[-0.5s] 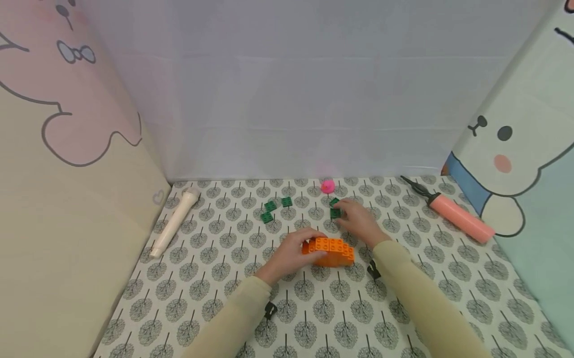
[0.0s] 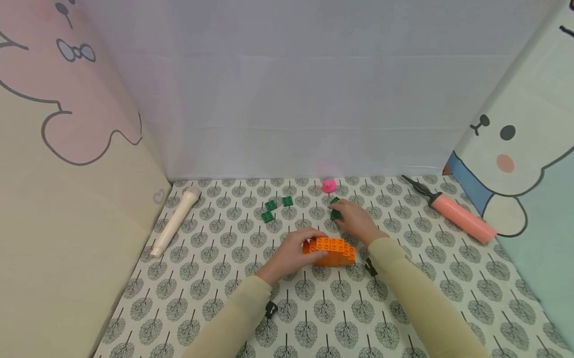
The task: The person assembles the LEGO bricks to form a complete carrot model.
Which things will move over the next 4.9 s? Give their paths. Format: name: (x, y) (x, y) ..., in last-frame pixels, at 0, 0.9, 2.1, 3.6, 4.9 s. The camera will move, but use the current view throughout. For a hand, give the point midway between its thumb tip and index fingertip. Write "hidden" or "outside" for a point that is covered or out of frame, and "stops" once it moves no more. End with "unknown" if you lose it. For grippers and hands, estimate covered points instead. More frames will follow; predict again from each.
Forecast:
green square LEGO brick: (335, 215) (344, 217) (346, 244) stops
left hand: (327, 246) (327, 246) (327, 246) (327, 247) (272, 216)
right hand: (330, 215) (339, 220) (342, 246) (340, 248) (337, 247)

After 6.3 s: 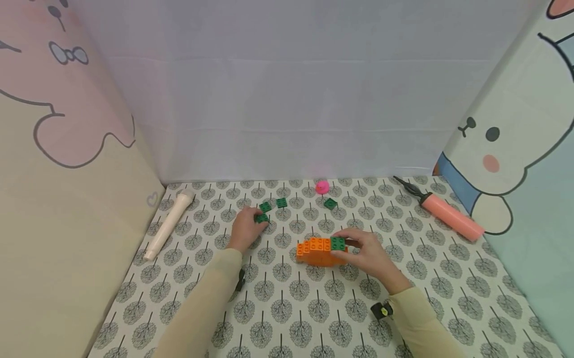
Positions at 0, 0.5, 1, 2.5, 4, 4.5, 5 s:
green square LEGO brick: (261, 218) (271, 220) (287, 225) (310, 241) stops
left hand: (264, 218) (274, 221) (290, 227) (314, 243) (313, 244) (306, 233) (279, 215)

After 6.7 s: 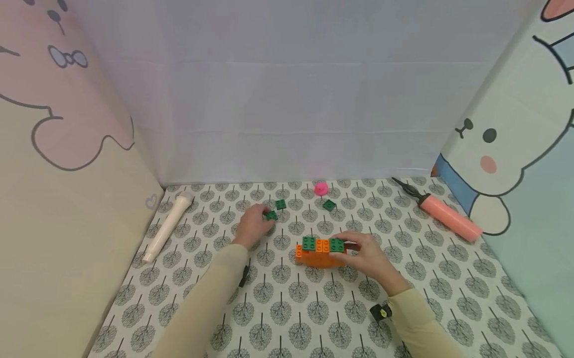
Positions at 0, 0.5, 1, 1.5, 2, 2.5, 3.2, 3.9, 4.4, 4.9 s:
green square LEGO brick: (271, 216) (292, 217) (318, 233) (323, 243) stops
left hand: (271, 217) (292, 219) (318, 235) (323, 246) (323, 246) (323, 247) (323, 247) (319, 247) stops
right hand: (328, 248) (329, 248) (328, 248) (329, 248) (329, 248) (329, 248) (328, 249) (328, 248) (329, 245) (333, 218)

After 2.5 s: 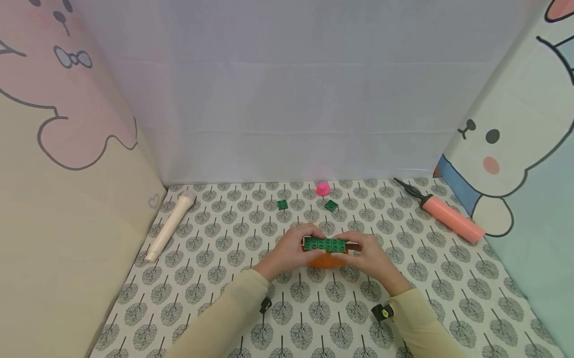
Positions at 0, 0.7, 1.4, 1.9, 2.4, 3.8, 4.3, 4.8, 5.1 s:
green square LEGO brick: (331, 206) (331, 206) (331, 206) (331, 206) (331, 206) (331, 207) (334, 207) (337, 210) (339, 217)
right hand: (331, 248) (330, 249) (330, 248) (331, 245) (335, 218) (325, 207) (329, 209) (331, 211) (333, 219)

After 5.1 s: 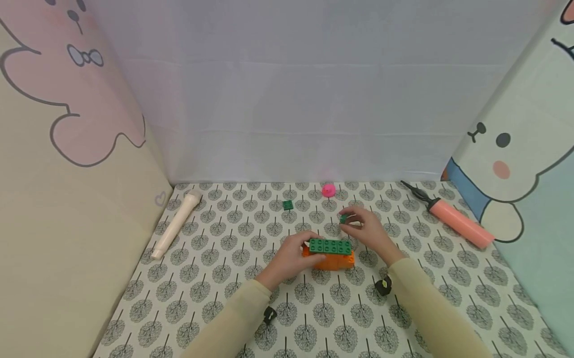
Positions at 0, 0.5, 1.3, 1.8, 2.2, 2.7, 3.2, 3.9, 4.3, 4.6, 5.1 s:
green square LEGO brick: (345, 219) (353, 231) (352, 246) stops
left hand: (324, 251) (324, 251) (324, 251) (324, 251) (324, 250) (325, 251) (324, 251) (324, 250) (308, 221) (292, 209) (289, 205)
right hand: (338, 221) (351, 232) (348, 247) (346, 248) (343, 248) (343, 250) (343, 250) (341, 248) (340, 247) stops

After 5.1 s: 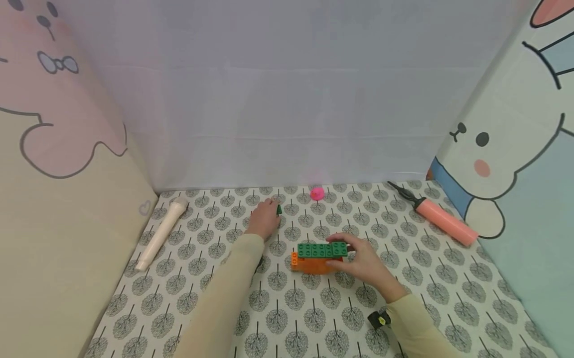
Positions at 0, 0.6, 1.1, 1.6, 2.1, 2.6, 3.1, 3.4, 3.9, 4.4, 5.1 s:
green square LEGO brick: (279, 210) (279, 216) (280, 223) (283, 227) (290, 234) (292, 239) (294, 245) stops
left hand: (277, 209) (277, 217) (281, 224) (286, 228) (294, 235) (295, 240) (298, 246) (300, 249) stops
right hand: (326, 253) (325, 255) (325, 256) (325, 256) (325, 252) (319, 250) (310, 249) (307, 252) (306, 253) (306, 253) (310, 249)

